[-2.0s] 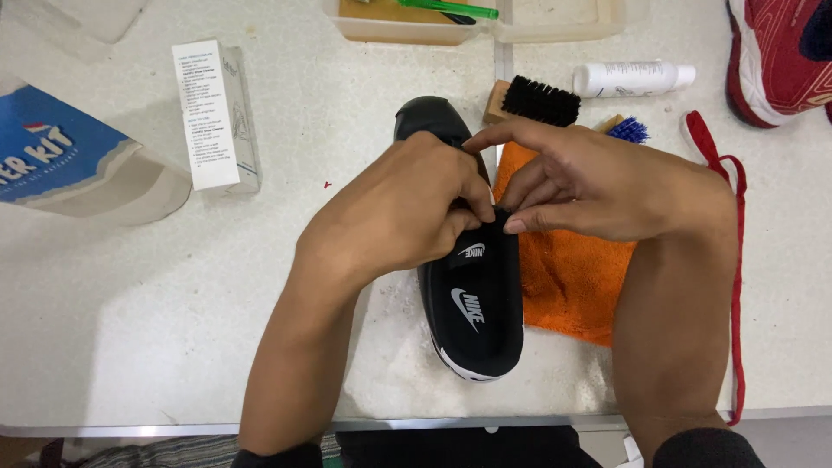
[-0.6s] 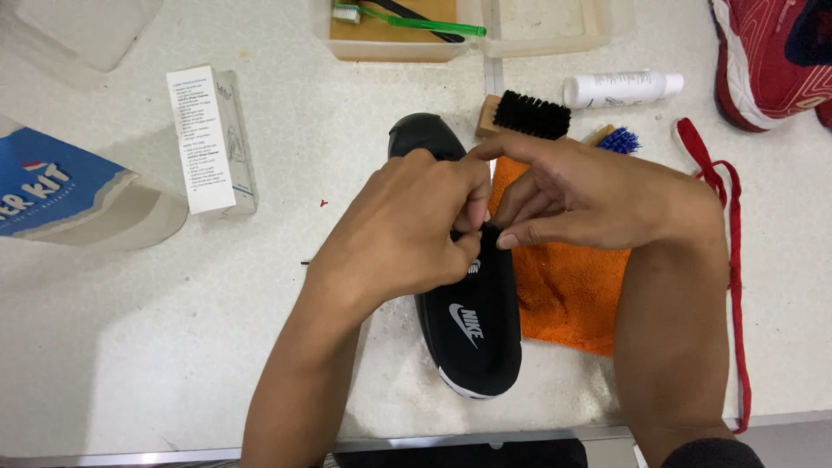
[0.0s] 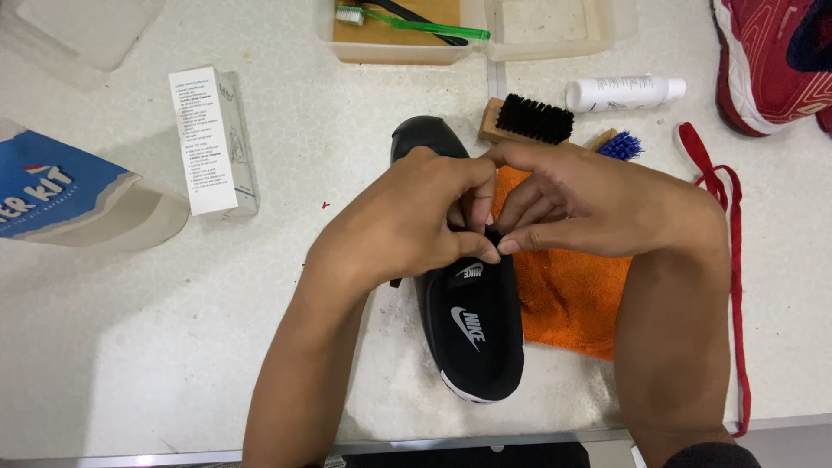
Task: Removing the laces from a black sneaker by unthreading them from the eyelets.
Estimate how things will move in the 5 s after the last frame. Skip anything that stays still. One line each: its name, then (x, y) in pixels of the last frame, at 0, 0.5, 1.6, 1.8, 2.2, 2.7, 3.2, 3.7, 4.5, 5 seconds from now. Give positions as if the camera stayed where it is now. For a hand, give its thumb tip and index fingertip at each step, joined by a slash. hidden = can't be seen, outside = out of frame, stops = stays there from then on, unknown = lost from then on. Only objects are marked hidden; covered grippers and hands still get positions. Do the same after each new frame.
black Nike sneaker: (460, 260) (459, 260) (459, 261) (460, 261) (459, 262) (460, 259) (461, 261) (460, 262) (460, 259) (473, 245)
black shoelace: (490, 237) (486, 241) (480, 246) (476, 238) (471, 238) (477, 233) (479, 233) (482, 235) (470, 227) (488, 207)
left hand: (495, 255)/(476, 232) (488, 269)/(490, 250) (471, 266)/(486, 242) (468, 253)/(465, 236) (438, 235)/(453, 240) (456, 236)/(466, 212) (456, 232)/(474, 208) (464, 235)/(480, 204) (438, 224)/(448, 217) (472, 198)/(490, 105)
right hand: (503, 251)/(487, 210) (496, 261)/(465, 213) (494, 266)/(472, 217) (494, 264)/(491, 224) (493, 267)/(462, 205) (496, 256)/(489, 216) (495, 259)/(478, 223) (494, 261)/(492, 223) (498, 241)/(506, 218) (517, 209)/(476, 143)

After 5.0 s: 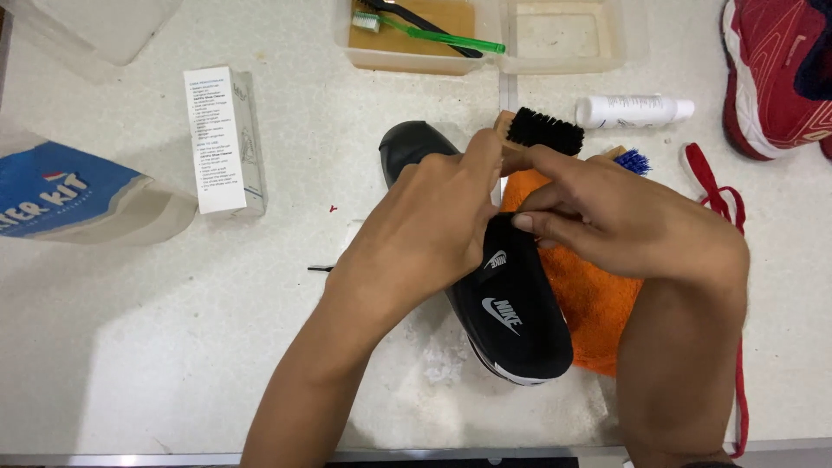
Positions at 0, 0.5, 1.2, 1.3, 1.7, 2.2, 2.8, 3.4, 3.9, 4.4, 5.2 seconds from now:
black shoelace: (498, 218) (501, 223) (443, 170) (442, 169) (439, 173) (443, 175) (444, 178) (440, 180) (438, 180) (440, 176) (437, 172)
left hand: (483, 209)/(505, 118) (487, 204)/(504, 161) (470, 214)/(481, 221) (471, 212)/(473, 222) (441, 237)/(477, 213) (465, 240)/(505, 199) (469, 240)/(509, 197) (473, 240)/(503, 200) (476, 244)/(508, 209) (470, 249)/(502, 209) (476, 225)/(496, 175)
right hand: (527, 222)/(488, 154) (516, 227)/(478, 172) (518, 233)/(483, 152) (511, 234)/(483, 197) (508, 236)/(480, 190) (526, 225)/(511, 201) (532, 225)/(511, 201) (532, 222)/(507, 189) (534, 224)/(502, 180) stops

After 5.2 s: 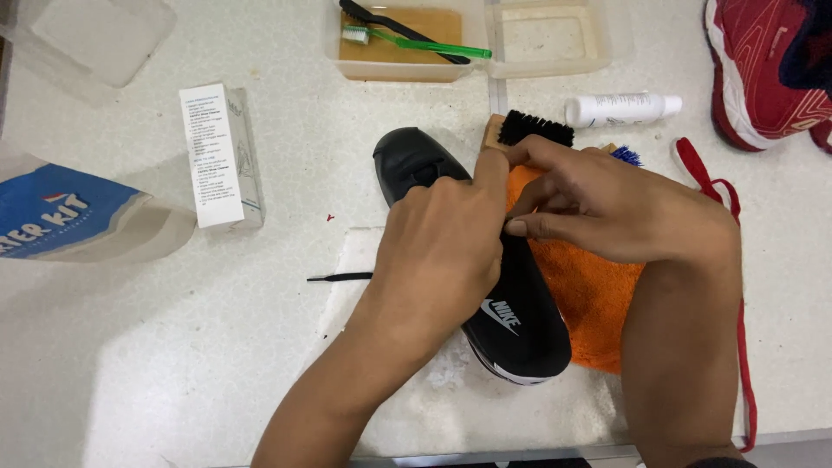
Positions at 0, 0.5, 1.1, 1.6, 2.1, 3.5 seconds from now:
black shoelace: (429, 175) (431, 179) (427, 182) (427, 186) (428, 184) (505, 219)
left hand: (470, 225)/(487, 176) (473, 230)/(501, 203) (480, 230)/(500, 196) (485, 232)/(507, 192) (486, 239)/(504, 181) (473, 236)/(493, 242)
right hand: (524, 226)/(492, 183) (529, 220)/(498, 187) (522, 225)/(510, 204) (528, 222)/(484, 174) (532, 221)/(482, 167) (524, 221)/(492, 173)

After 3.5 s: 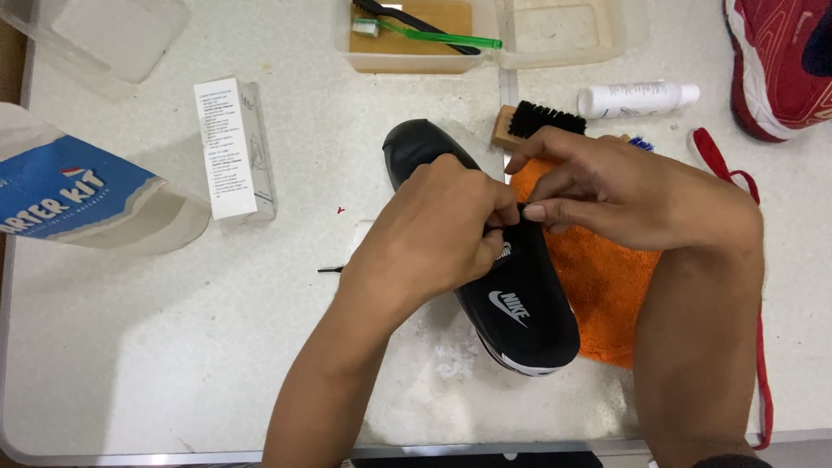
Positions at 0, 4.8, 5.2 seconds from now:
black shoelace: (515, 212) (447, 161) (516, 219)
left hand: (482, 228)/(503, 235) (499, 227)/(491, 234) (498, 230)/(494, 234)
right hand: (534, 213)/(502, 165) (762, 418)/(694, 132) (522, 233)/(522, 205)

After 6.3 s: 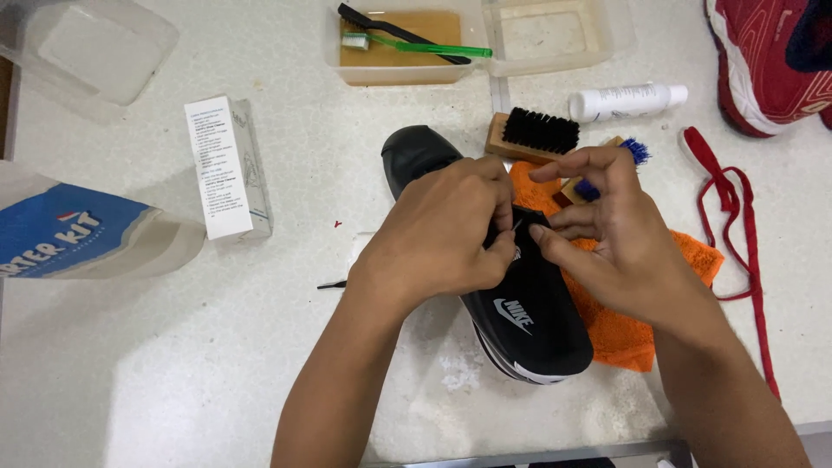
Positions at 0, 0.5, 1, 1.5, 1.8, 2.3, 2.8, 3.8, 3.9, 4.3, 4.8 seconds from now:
black Nike sneaker: (491, 255) (488, 253) (483, 259) (483, 260) (486, 262) (491, 257) (493, 263) (446, 185) (454, 186) (448, 206) (451, 204)
black shoelace: (516, 224) (523, 217) (506, 228) (513, 229) (475, 234) (467, 223) (471, 232) (406, 249) (406, 249) (406, 249) (459, 213)
left hand: (506, 237)/(495, 237) (511, 221)/(504, 228) (516, 263)/(507, 228) (511, 265)/(483, 246) (499, 191)/(493, 174) (475, 282)/(433, 216) (456, 295)/(445, 261) (450, 290)/(375, 240) (458, 295)/(389, 253) (500, 309)/(410, 256) (402, 226)/(401, 264)
right hand: (536, 233)/(561, 171) (532, 235)/(556, 178) (517, 238)/(508, 231) (673, 121)/(679, 122) (509, 243)/(499, 212) (568, 207)/(578, 221) (532, 237)/(533, 242) (520, 252)/(568, 200) (469, 299)/(514, 198) (479, 237)/(486, 167) (594, 217)/(583, 246)

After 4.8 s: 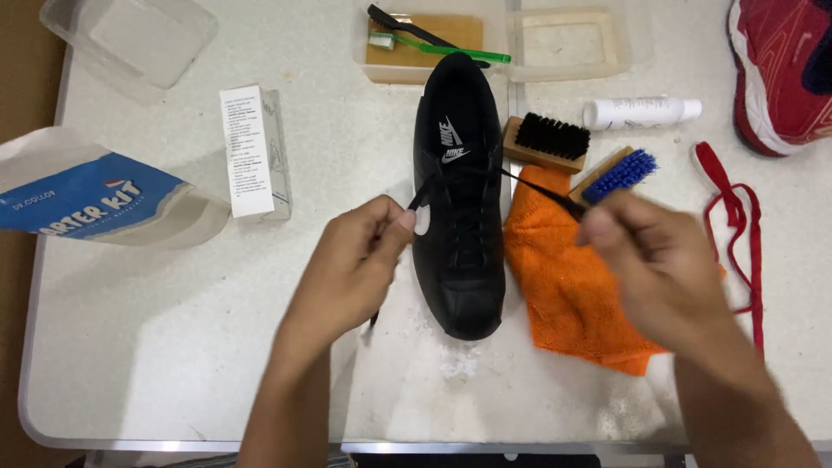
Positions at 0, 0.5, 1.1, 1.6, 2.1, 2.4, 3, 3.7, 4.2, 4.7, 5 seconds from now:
black Nike sneaker: (459, 198) (459, 198) (456, 199) (466, 203) (476, 220) (473, 229) stops
black shoelace: (465, 205) (464, 204) (459, 203) (483, 247) (483, 247) (483, 247) (478, 229) (489, 181) (509, 169) (499, 184) (477, 192)
left hand: (412, 214)/(408, 249) (297, 226)/(302, 260) (427, 176)/(414, 167) (427, 164)/(445, 147) (446, 186)/(457, 196) (437, 191)/(452, 196) (434, 215)/(410, 262) (458, 118)/(490, 93) (517, 98)/(499, 96) (522, 172)/(533, 142) (499, 155)/(498, 160)
right hand: (592, 218)/(581, 245) (650, 205)/(684, 197) (477, 157)/(480, 128) (452, 169)/(455, 159) (477, 204)/(466, 192) (472, 208)/(461, 193) (532, 193)/(563, 222) (578, 178)/(548, 67) (562, 150)/(594, 109) (488, 130)/(514, 105) (487, 174)/(489, 146)

